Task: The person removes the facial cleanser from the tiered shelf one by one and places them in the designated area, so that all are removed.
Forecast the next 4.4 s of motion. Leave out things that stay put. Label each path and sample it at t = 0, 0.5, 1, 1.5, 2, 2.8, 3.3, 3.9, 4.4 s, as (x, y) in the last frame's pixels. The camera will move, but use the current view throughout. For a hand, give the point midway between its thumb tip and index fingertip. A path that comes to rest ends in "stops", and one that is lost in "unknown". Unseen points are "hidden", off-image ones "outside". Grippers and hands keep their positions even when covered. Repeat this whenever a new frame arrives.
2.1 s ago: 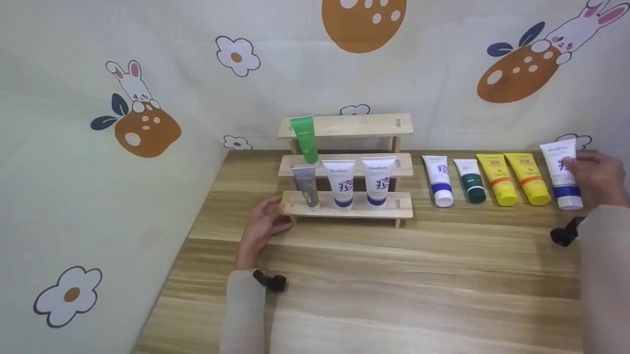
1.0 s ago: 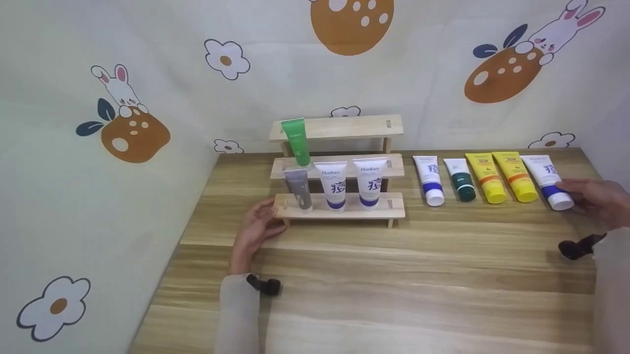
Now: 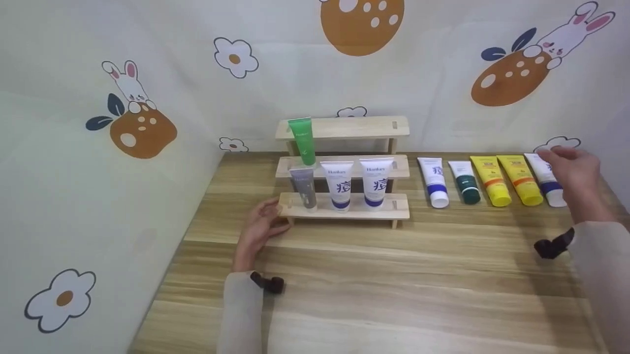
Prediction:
bright green cleanser tube: (304, 141) (304, 141) (304, 141) (304, 141) (304, 141) (304, 141) (321, 125) (380, 111) (430, 130)
right hand: (547, 150) (465, 114) (398, 107) (343, 115) (313, 130) (302, 138) (320, 118) (382, 102) (434, 120)

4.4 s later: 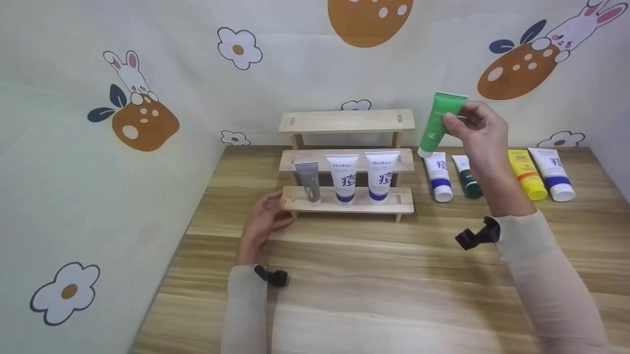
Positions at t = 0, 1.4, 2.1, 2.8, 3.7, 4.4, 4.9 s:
bright green cleanser tube: (438, 123) (453, 212) (452, 221) stops
white and blue cleanser tube: (381, 176) (381, 176) (381, 176) (381, 176) (381, 176) (381, 176) (397, 175)
right hand: (441, 113) (446, 198) (444, 209) (449, 201) (396, 178) (381, 179) (397, 175)

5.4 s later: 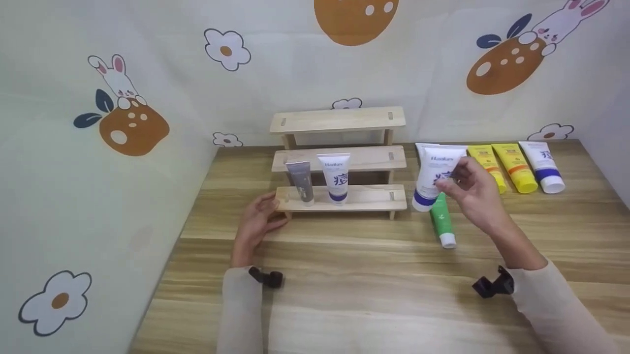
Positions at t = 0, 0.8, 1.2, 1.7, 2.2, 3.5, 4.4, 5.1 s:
white and blue cleanser tube: (435, 178) (477, 213) (477, 225) stops
white and blue cleanser tube: (336, 177) (336, 177) (336, 177) (336, 177) (336, 177) (336, 177) (337, 178) (372, 178)
right hand: (437, 176) (479, 199) (478, 211) (474, 210) unknown

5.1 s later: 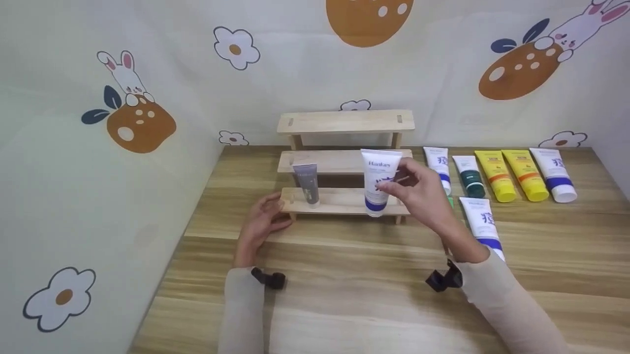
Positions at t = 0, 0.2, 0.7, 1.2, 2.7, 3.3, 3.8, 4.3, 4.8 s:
white and blue cleanser tube: (379, 182) (397, 186) (461, 188) (513, 187) (522, 226) (520, 233) (525, 236) stops
right hand: (378, 180) (395, 182) (464, 176) (516, 172) (519, 210) (516, 216) (529, 206) (493, 174) (406, 175)

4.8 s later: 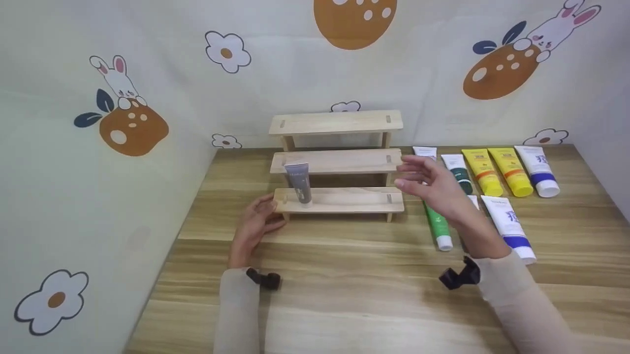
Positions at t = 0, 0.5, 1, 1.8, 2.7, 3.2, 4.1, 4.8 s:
gray cleanser tube: (300, 182) (300, 182) (300, 182) (312, 175) (367, 159) (415, 158) (507, 176) (538, 207)
right hand: (394, 173) (334, 182) (304, 186) (305, 181) (360, 160) (413, 155) (504, 166) (536, 195)

